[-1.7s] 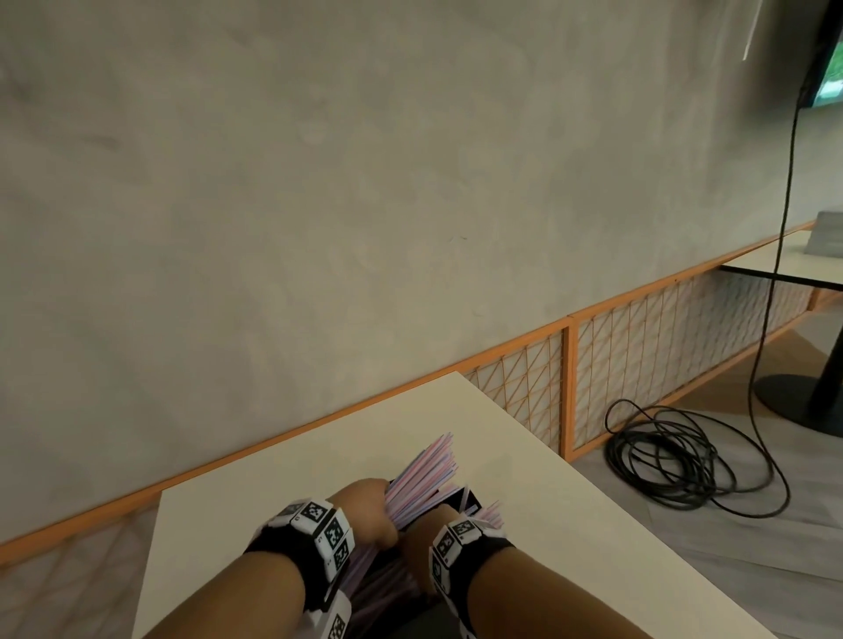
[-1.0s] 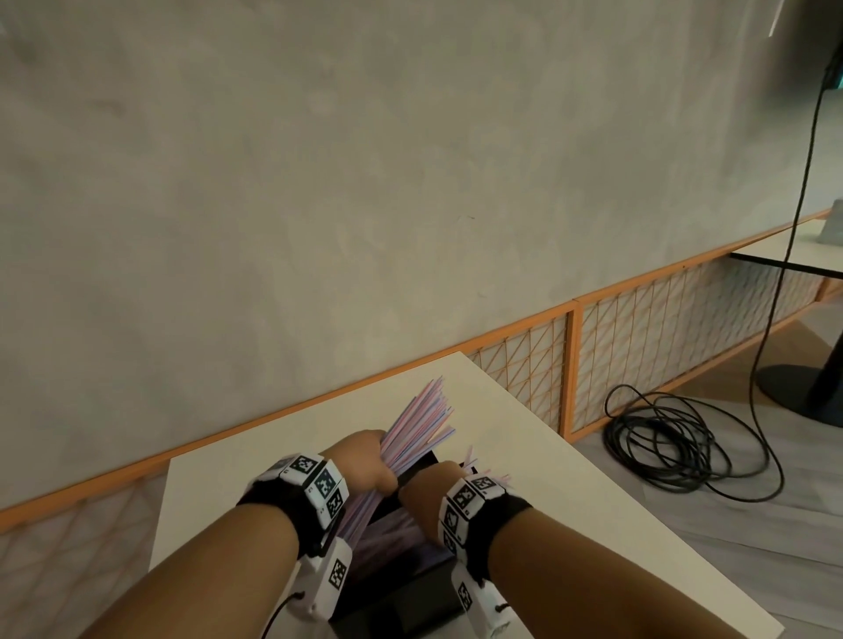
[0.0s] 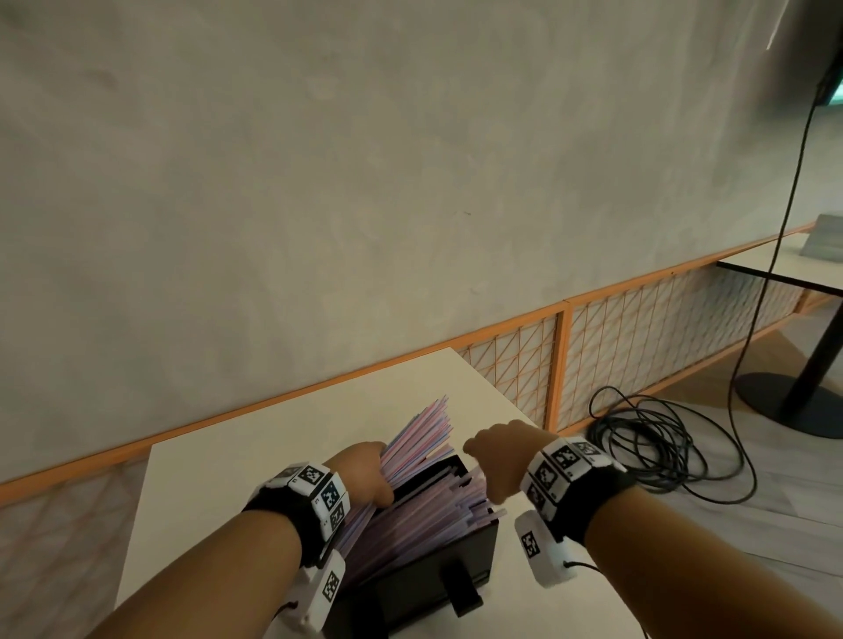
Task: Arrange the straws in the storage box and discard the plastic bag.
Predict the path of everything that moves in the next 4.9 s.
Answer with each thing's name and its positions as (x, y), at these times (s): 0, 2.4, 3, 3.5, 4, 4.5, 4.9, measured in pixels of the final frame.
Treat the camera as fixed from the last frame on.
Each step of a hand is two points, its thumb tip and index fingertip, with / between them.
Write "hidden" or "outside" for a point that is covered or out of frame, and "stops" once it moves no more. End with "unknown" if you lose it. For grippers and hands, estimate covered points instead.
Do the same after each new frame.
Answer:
bunch of pink and purple straws: (399, 461) (428, 508) (428, 509) (403, 526) (368, 549) (386, 536) (401, 525)
small bunch of pink and purple straws: hidden (563, 432) (533, 399) (494, 423) (423, 461) (424, 485) hidden
left hand: (385, 496)/(390, 476) (396, 543)/(390, 521) (408, 555)/(392, 506) (389, 529)/(377, 492) (359, 531)/(349, 499) (380, 563)/(357, 499) (381, 555)/(363, 502)
right hand: (493, 489)/(481, 461) (556, 446)/(560, 444) (523, 411)/(531, 408) (494, 439)/(492, 426) (390, 506)/(396, 497) (375, 548)/(374, 509) (400, 469)/(432, 440)

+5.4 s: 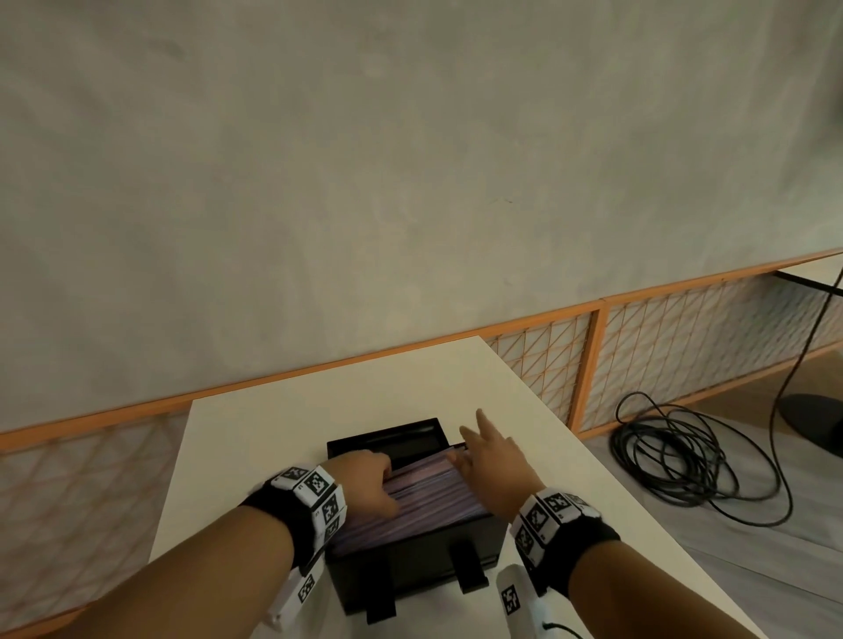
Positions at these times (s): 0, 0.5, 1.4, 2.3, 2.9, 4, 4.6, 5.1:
bunch of pink and purple straws: (419, 498) (437, 484) (437, 474) (430, 464) (427, 452) (417, 438) (417, 443) (411, 431)
left hand: (394, 508)/(386, 481) (396, 507)/(390, 486) (388, 502)/(393, 480) (396, 494)/(398, 471) (395, 489)/(401, 465) (391, 480)/(393, 455) (392, 484)/(395, 458) (391, 471)/(394, 453)
right hand: (450, 449)/(461, 428) (413, 553)/(410, 535) (419, 554)/(417, 542) (415, 568)/(421, 551) (420, 545)/(413, 511) (447, 480)/(448, 477) (453, 459)/(456, 459) (508, 431)/(517, 451)

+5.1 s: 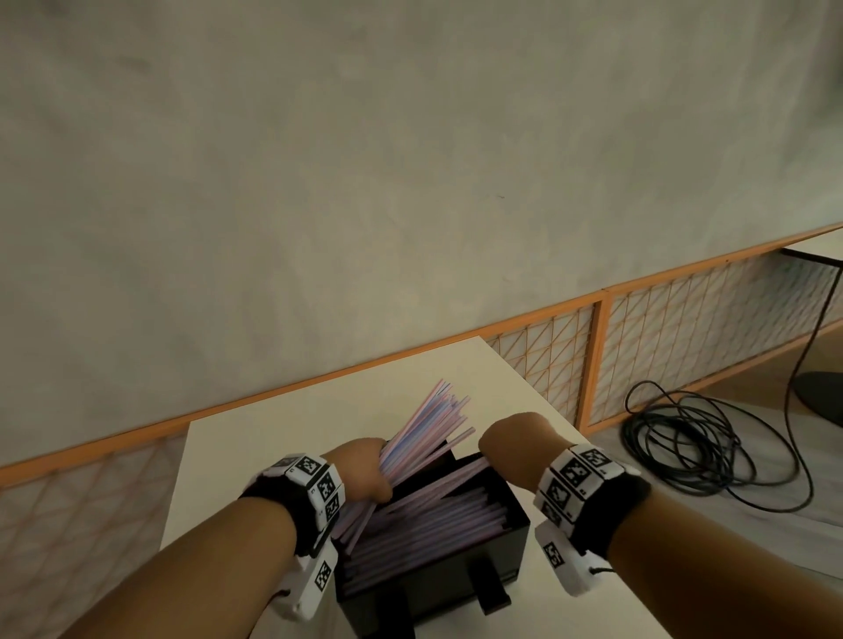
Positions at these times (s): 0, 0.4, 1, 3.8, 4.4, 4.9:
bunch of pink and purple straws: (408, 448) (428, 461) (447, 501) (411, 522) (412, 517) (422, 547)
black storage box: (431, 557) (431, 557) (431, 557) (421, 568) (417, 551) (430, 590)
left hand: (389, 493)/(392, 472) (399, 503)/(406, 470) (409, 548)/(409, 502) (369, 637)/(331, 625) (326, 543)/(324, 563) (340, 579)/(337, 584)
right hand: (510, 442)/(520, 463) (490, 493)/(489, 488) (489, 431)/(475, 452) (516, 482)/(508, 472) (496, 506)/(489, 496) (518, 535)/(524, 526)

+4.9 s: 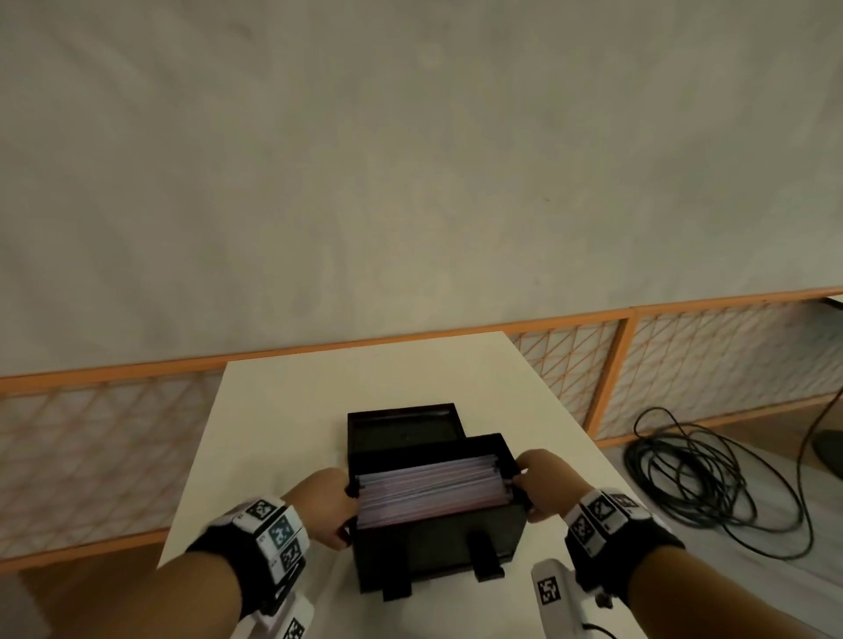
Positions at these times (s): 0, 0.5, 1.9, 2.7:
bunch of pink and purple straws: (431, 490) (436, 488) (439, 474) (431, 492)
left hand: (357, 501)/(353, 505) (398, 507)/(398, 508) (393, 480)/(408, 484) (374, 468)/(353, 475)
right hand: (517, 498)/(523, 494) (474, 484)/(476, 489) (434, 528)/(444, 529) (499, 461)/(498, 444)

